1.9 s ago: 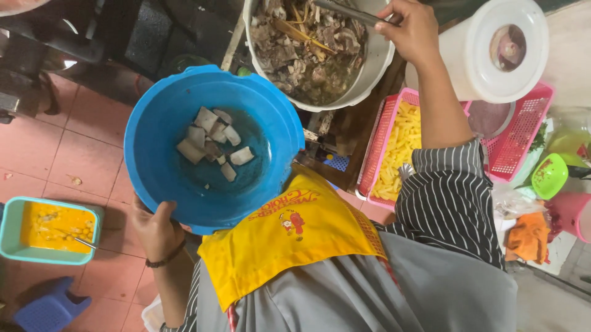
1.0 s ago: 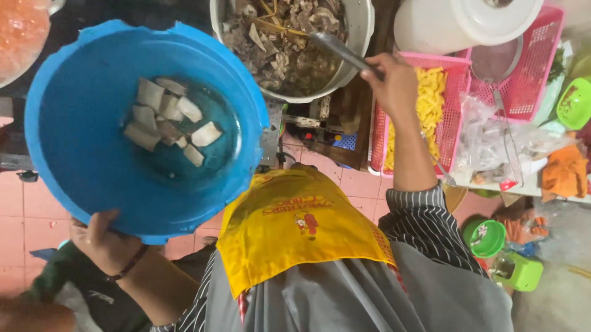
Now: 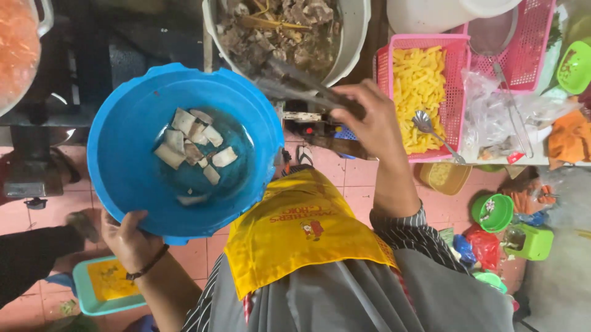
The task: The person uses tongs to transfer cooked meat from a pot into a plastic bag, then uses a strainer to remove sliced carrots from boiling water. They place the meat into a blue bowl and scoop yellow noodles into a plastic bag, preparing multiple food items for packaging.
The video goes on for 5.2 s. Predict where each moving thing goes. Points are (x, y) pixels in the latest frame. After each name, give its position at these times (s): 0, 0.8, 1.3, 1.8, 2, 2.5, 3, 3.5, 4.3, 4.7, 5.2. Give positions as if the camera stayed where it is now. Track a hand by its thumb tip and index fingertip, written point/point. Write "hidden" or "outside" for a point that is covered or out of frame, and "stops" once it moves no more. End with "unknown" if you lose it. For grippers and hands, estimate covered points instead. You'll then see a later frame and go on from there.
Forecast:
blue plastic bowl: (186, 152) outside outside outside outside outside outside outside hidden hidden hidden
metal tongs: (309, 89) (553, 107) (558, 128) (588, 128) (589, 68) (546, 27) (566, 180) (531, 144) (516, 145) stops
pale strip of meat: (192, 199) outside outside outside outside outside outside outside hidden hidden hidden
small filled clear plastic bag: hidden (559, 112) (559, 112) (559, 112) (559, 112) (559, 112) (559, 112) (559, 112) (559, 112) (559, 112) (585, 118)
left hand: (139, 216)/(120, 198) outside outside (438, 7)/outside (422, 1)/outside (433, 17)/outside (387, 136)/(376, 117) (386, 150)/(371, 130) (380, 213)/(375, 207) (427, 215)/(418, 211) (518, 173)/(514, 166)
right hand: (333, 113)/(338, 91) (548, 137)/(557, 125) (558, 152)/(564, 142) (566, 140)/(568, 139) (555, 90)/(573, 78) (529, 59)/(562, 30) (532, 172)/(544, 180) (515, 152)/(532, 156) (555, 112)/(569, 119) (565, 95)/(575, 88) (580, 131)/(589, 118)

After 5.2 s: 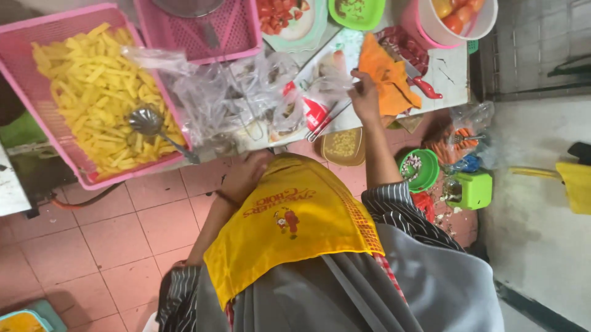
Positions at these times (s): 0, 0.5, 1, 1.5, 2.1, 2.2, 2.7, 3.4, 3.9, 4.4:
metal tongs: (328, 120) (328, 120) (328, 120) (328, 120) (328, 120) (328, 120) (328, 120) (328, 120) (328, 120) (337, 105)
small filled clear plastic bag: (331, 79) (324, 77) (310, 77) (291, 73) (292, 67) (293, 66) (297, 65) (297, 73) (298, 75) (290, 71)
white and red TOMAT packet: (325, 85) (325, 85) (325, 85) (325, 85) (327, 79) (330, 79) (336, 78) (403, 66) (398, 72) (397, 77)
left hand: (266, 169)/(268, 159) (329, 113)/(319, 83) (302, 124)/(295, 107) (300, 112)/(291, 91) (286, 94)/(281, 74) (287, 92)/(283, 72) (294, 97)/(285, 75) (296, 104)/(286, 83) (298, 107)/(291, 85) (306, 101)/(307, 91)
right hand: (351, 92)/(352, 74) (340, 71)/(335, 52) (326, 81)/(325, 80) (312, 78)/(306, 72) (322, 78)/(319, 74) (328, 75)/(327, 74) (337, 87)/(331, 81) (423, 57)/(417, 54) (370, 88)/(364, 86) (344, 104)/(349, 94)

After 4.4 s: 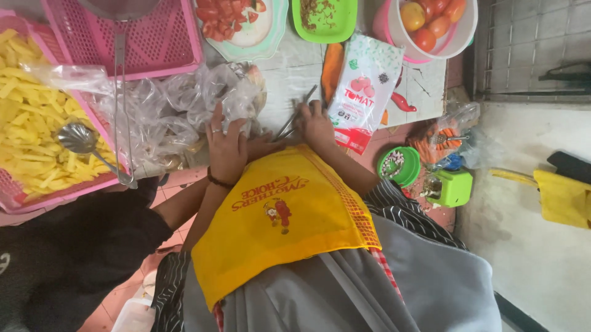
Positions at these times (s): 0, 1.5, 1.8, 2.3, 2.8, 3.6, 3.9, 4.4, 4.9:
metal tongs: (295, 118) outside hidden hidden hidden hidden hidden hidden hidden
scalloped metal serving spoon: (96, 154) (96, 154) (96, 154) (96, 154) (96, 154) (96, 154) (100, 156) (87, 148) (102, 107)
open clear plastic bag: hidden (221, 184) (199, 177) (237, 144) (231, 129) (108, 206) (48, 275) (63, 272) (55, 285)
left hand: (243, 130)/(245, 119) (204, 177)/(202, 176) (172, 189)/(177, 198) (241, 162)/(224, 154) (233, 163)/(212, 158) (89, 228)/(76, 234) (41, 297)/(53, 298) (80, 283)/(42, 283) (57, 302)/(30, 293)
right hand: (302, 119)/(307, 109) (212, 162)/(219, 164) (221, 150)/(225, 148) (255, 130)/(249, 129) (264, 138)/(259, 133) (170, 187)/(159, 178) (129, 212)/(116, 189) (80, 181)/(82, 178) (91, 124)/(96, 121)

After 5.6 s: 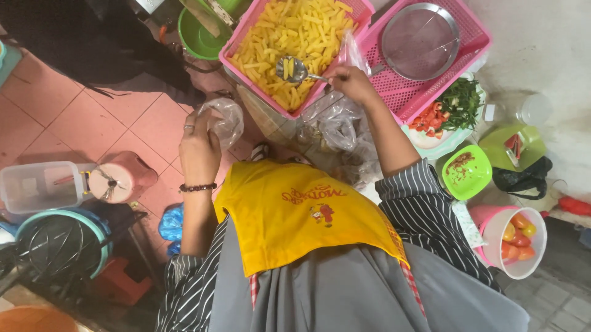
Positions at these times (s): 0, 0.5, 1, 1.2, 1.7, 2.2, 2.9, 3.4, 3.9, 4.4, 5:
scalloped metal serving spoon: (309, 76) (311, 79) (321, 79) (322, 80) (309, 82) (386, 116) (446, 169) (433, 156) (474, 182) (475, 184) (459, 191)
open clear plastic bag: (222, 123) (223, 125) (231, 115) (236, 110) (273, 75) (376, 103) (457, 147) (460, 148) (471, 158) (472, 161) (466, 156)
spoonful of yellow potato strips: (288, 67) (295, 74) (298, 71) (300, 71) (288, 69) (375, 104) (460, 145) (463, 144) (470, 156) (473, 159) (466, 152)
chopped tomato piece: hidden hidden hidden hidden hidden hidden hidden (451, 135) (472, 161) (478, 161) (469, 155)
left hand: (210, 133)/(210, 112) (214, 138)/(212, 115) (222, 130)/(222, 108) (227, 122)/(227, 98) (272, 89)/(265, 58) (357, 112)/(371, 71) (441, 151)/(468, 122) (445, 147)/(470, 124) (461, 164)/(480, 141) (457, 159)/(482, 140) (453, 155)/(474, 140)
right hand: (330, 83)/(325, 79) (315, 80)/(312, 78) (338, 92)/(332, 86) (338, 93)/(333, 88) (337, 103)/(331, 96) (417, 166)/(413, 147) (461, 188)/(456, 180) (446, 173)/(446, 167) (502, 215)/(504, 204) (486, 204)/(485, 196) (469, 208)/(471, 202)

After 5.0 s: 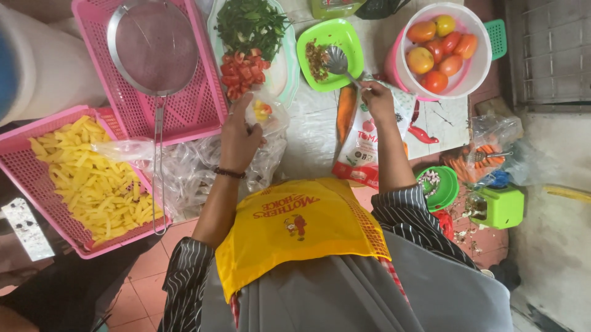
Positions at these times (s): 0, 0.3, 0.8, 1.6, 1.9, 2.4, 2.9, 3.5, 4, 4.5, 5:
scalloped metal serving spoon: (349, 77) (337, 80) (336, 86) (295, 121) (281, 129) (274, 133) (335, 84) (300, 97) (245, 128) (212, 127) (283, 112)
open clear plastic bag: (265, 113) (265, 115) (267, 120) (250, 114) (248, 119) (239, 117) (220, 141) (134, 188) (163, 238) (191, 248) (102, 309)
spoonful of yellow potato strips: (260, 111) (261, 113) (263, 117) (250, 116) (245, 121) (233, 120) (223, 137) (152, 189) (153, 237) (195, 244) (101, 303)
chopped tomato piece: (266, 109) (266, 110) (267, 114) hidden hidden hidden hidden hidden (149, 234) (122, 267) (96, 299)
left hand: (255, 128)/(250, 96) (257, 130)/(251, 98) (253, 134)/(250, 103) (247, 133)/(237, 100) (244, 137)/(232, 104) (233, 132)/(216, 103) (206, 153)/(189, 125) (131, 213)/(97, 193) (158, 253)/(129, 228) (187, 278)/(168, 247) (110, 330)/(67, 329)
right hand: (364, 90)/(360, 84) (349, 91)/(345, 87) (349, 103)/(345, 97) (323, 137)/(313, 130) (310, 148)/(299, 142) (309, 151)/(297, 145) (350, 113)/(343, 105) (320, 127)/(311, 118) (258, 173)/(265, 160) (236, 169)/(238, 155) (300, 134)/(295, 124)

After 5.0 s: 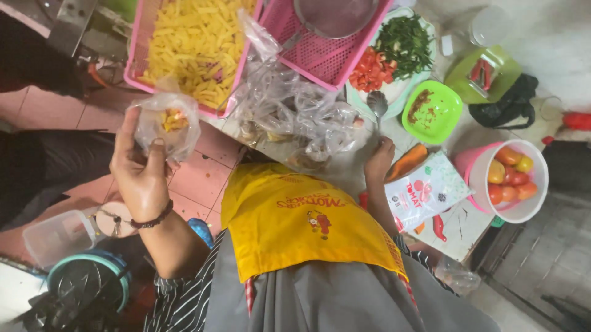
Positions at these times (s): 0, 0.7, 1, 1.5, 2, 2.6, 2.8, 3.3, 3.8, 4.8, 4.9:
open clear plastic bag: (168, 125) (176, 130) (187, 129) (219, 125) (218, 129) (119, 112) (108, 118) (173, 167) (208, 155) (169, 169) (168, 171)
spoonful of yellow potato strips: (173, 120) (174, 126) (228, 139) (256, 150) (253, 147) (126, 112) (125, 113) hidden hidden (163, 169) (162, 173)
chopped tomato piece: (173, 113) (181, 123) (208, 128) (252, 137) (247, 136) (123, 104) hidden hidden hidden hidden hidden
left hand: (156, 148)/(131, 112) (157, 148)/(155, 109) (145, 133)/(161, 89) (162, 124)/(176, 88) (160, 130)/(176, 92) (99, 131)/(88, 92) (88, 140)/(76, 100) (156, 173)/(179, 154) (189, 158)/(195, 147) (158, 169)/(164, 160) (156, 170)/(165, 162)
right hand: (378, 147)/(382, 137) (370, 135)/(379, 126) (277, 148)/(284, 127) (259, 161)/(258, 136) (258, 159)/(255, 150) (229, 194)/(228, 179) (225, 195)/(226, 179) (210, 178)/(220, 159) (228, 165)/(228, 165) (166, 186)/(182, 179) (172, 189)/(184, 183)

